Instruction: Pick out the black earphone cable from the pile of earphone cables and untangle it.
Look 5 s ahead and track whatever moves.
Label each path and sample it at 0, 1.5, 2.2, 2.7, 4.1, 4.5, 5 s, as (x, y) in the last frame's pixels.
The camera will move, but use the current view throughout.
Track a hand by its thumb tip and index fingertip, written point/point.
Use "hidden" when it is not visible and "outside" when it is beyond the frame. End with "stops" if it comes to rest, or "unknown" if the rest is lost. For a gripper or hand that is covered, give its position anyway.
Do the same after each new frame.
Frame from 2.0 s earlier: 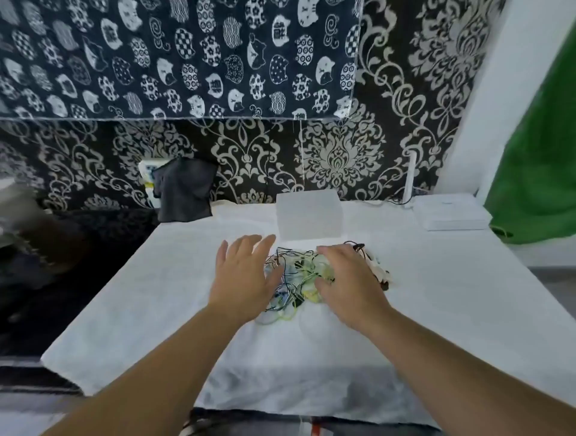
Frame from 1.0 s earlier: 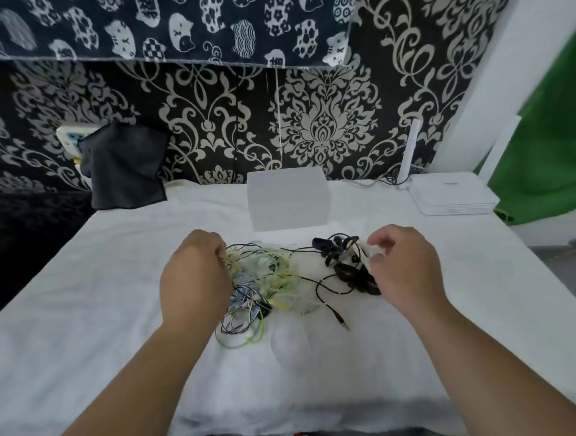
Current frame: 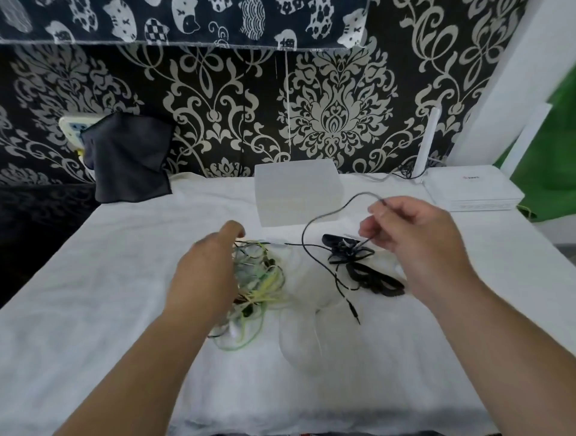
black earphone cable: (328, 220) (340, 312) (291, 347) (325, 331) (308, 173) (370, 246) (345, 333)
tangled pile of colored earphone cables: (252, 286) (201, 279) (201, 279) (201, 279) (246, 299) (234, 282) (248, 284)
left hand: (217, 264)/(237, 238) (283, 313)/(286, 274) (277, 308)/(303, 267) (286, 298)/(306, 258) (247, 260)/(250, 247) (234, 239)/(213, 235) (259, 243)/(241, 234)
right hand: (375, 206)/(369, 212) (392, 267)/(372, 263) (285, 324)/(300, 336) (293, 295)/(298, 304) (333, 151)/(335, 187) (456, 119)/(457, 142) (275, 260)/(263, 231)

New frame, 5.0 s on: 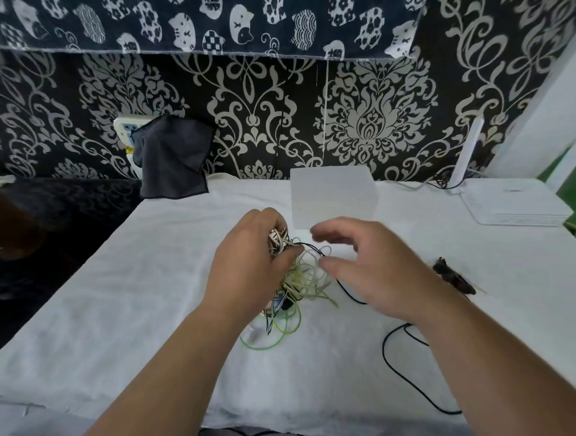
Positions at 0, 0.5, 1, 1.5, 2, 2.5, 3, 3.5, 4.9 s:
black earphone cable: (389, 337) (375, 314) (377, 325) (399, 324) (408, 308) (399, 306) (397, 305) (402, 303) (395, 312)
tangled pile of colored earphone cables: (288, 283) (296, 289) (292, 284) (280, 248) (281, 241) (302, 273) (324, 272) (303, 262) (286, 275)
left hand: (300, 245)/(284, 235) (308, 242)/(294, 247) (297, 238)/(302, 235) (234, 199)/(231, 196) (217, 217)/(220, 203) (284, 244)/(267, 222) (315, 261)/(298, 254) (285, 223)/(284, 225) (260, 241)/(268, 210)
right hand: (317, 262)/(305, 233) (333, 214)/(325, 229) (320, 218)/(311, 232) (356, 215)/(353, 228) (395, 208)/(402, 224) (375, 185)/(381, 203) (384, 169)/(385, 187) (392, 177)/(389, 190) (356, 198)/(361, 210)

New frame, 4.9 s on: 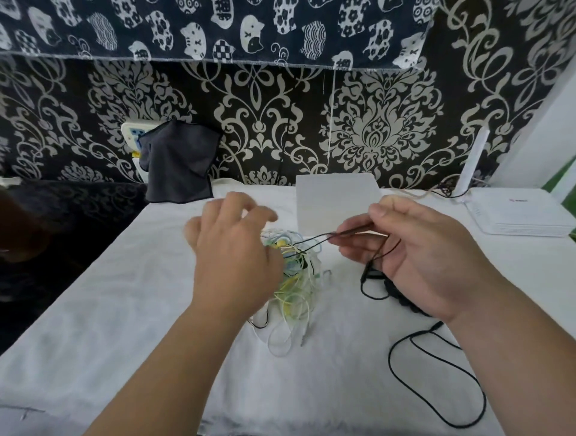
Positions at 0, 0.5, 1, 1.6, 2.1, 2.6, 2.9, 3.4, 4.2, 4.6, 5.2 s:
black earphone cable: (405, 324) (410, 311) (414, 338) (413, 327) (414, 333) (397, 325) (396, 329) (384, 303) (394, 306) (398, 310) (394, 306)
tangled pile of colored earphone cables: (292, 283) (296, 290) (306, 289) (317, 274) (305, 279) (304, 282) (306, 282) (313, 290) (322, 290) (327, 290) (306, 286)
left hand: (267, 248)/(275, 217) (286, 242)/(282, 257) (266, 247)/(277, 238) (271, 234)/(266, 244) (279, 232)/(253, 243) (275, 220)/(262, 216) (268, 217)/(257, 222) (318, 252)/(312, 257) (270, 279)/(323, 231) (294, 231)/(292, 247) (265, 256)/(274, 238)
right hand: (366, 207)/(371, 220) (412, 193)/(436, 210) (340, 294)/(344, 283) (361, 229)/(371, 248) (350, 253)/(358, 260) (344, 251)/(359, 275) (321, 264)/(342, 272) (365, 213)/(364, 228) (374, 216)/(379, 231) (379, 228)/(430, 239) (374, 222)/(400, 229)

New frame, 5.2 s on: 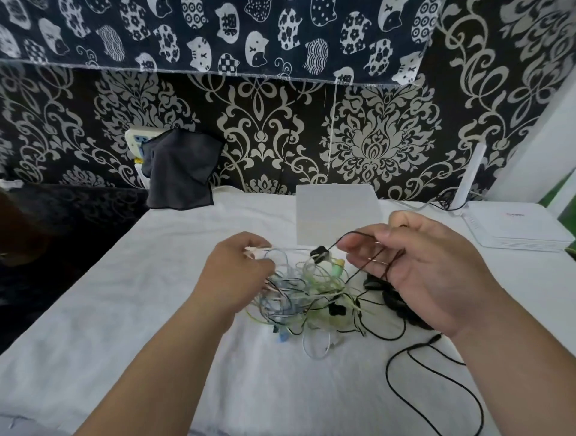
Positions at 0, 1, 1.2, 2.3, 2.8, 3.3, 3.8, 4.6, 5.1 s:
black earphone cable: (392, 319) (390, 314) (385, 311) (396, 317) (412, 295) (409, 291) (392, 275) (367, 292) (364, 299)
tangled pile of colored earphone cables: (304, 297) (312, 305) (299, 299) (316, 320) (311, 311) (307, 295) (320, 297) (316, 305) (316, 307)
left hand: (265, 266)/(274, 248) (304, 250)/(321, 264) (277, 244)/(289, 254) (342, 292)/(328, 289) (312, 263)/(308, 275) (301, 249)/(308, 253) (339, 280)/(340, 268) (331, 269)/(327, 258) (320, 258)/(327, 265)
right hand: (373, 234)/(398, 243) (379, 226)/(398, 231) (383, 218)/(395, 227) (377, 209)/(364, 245) (412, 194)/(417, 225) (421, 195)/(417, 223) (405, 189)/(399, 228) (326, 277)/(346, 267) (331, 264)/(350, 270)

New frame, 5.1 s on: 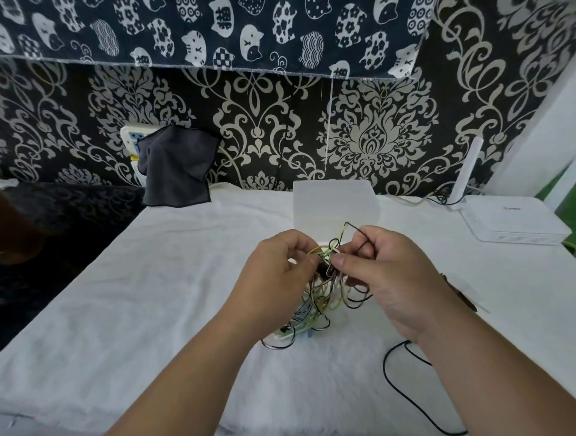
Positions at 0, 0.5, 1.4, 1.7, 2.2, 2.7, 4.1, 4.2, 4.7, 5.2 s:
black earphone cable: (360, 292) (365, 291) (366, 292) (369, 296) (395, 301) (410, 296) (406, 297) (408, 297) (437, 327) (452, 333)
tangled pile of colored earphone cables: (312, 301) (315, 295) (316, 305) (321, 313) (313, 310) (312, 309) (319, 312) (318, 312) (334, 308) (266, 283)
left hand: (316, 253)/(323, 259) (317, 251)/(331, 242) (330, 255)/(331, 260) (338, 274)/(327, 265) (317, 267)/(316, 267) (302, 247)/(306, 254) (320, 263)/(337, 263) (310, 253)/(327, 260) (354, 333)/(339, 286) (250, 273)/(250, 267)
right hand: (327, 258)/(346, 264) (337, 255)/(375, 252) (336, 248)/(383, 250) (339, 250)/(378, 254) (370, 218)/(383, 242) (414, 197)/(435, 214) (399, 195)/(424, 213) (398, 198)/(422, 215) (402, 203)/(408, 220) (484, 193)/(471, 183)

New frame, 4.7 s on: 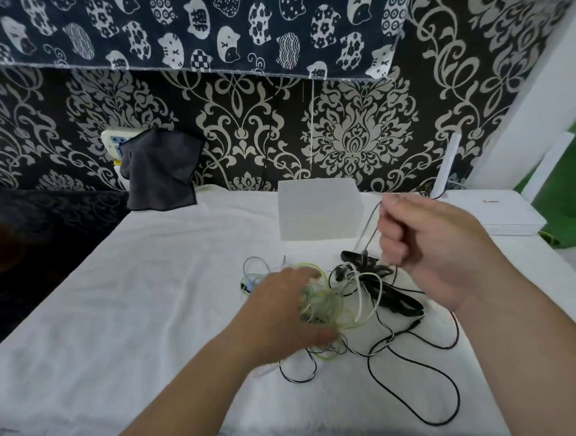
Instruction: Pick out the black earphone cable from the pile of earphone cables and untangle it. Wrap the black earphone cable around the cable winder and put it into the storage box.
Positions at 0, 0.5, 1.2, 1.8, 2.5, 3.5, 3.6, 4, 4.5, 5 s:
black earphone cable: (414, 319) (431, 324) (418, 356) (433, 337) (420, 334) (394, 332) (391, 326) (378, 304) (373, 305) (380, 307)
tangled pile of colored earphone cables: (320, 306) (252, 284) (222, 298) stops
white cable winder: hidden (434, 308) (434, 308) (434, 308) (441, 306) (366, 271) (350, 272) (320, 247) (326, 251) (338, 269)
left hand: (338, 329)/(323, 283) (235, 274)/(235, 268) (375, 293)/(396, 269) (329, 278)/(314, 293) (356, 310)/(357, 332) (359, 262)/(365, 241) (370, 273)/(374, 270) (314, 242)/(320, 247) (324, 256)/(337, 239) (352, 277)/(345, 261)
right hand: (379, 200)/(385, 216) (457, 187)/(445, 179) (379, 293)/(376, 296) (499, 303)/(491, 306) (462, 302)/(457, 285) (377, 276)/(375, 270) (367, 279)/(366, 275) (361, 254)/(376, 271) (373, 239)/(370, 264) (383, 236)/(392, 267)

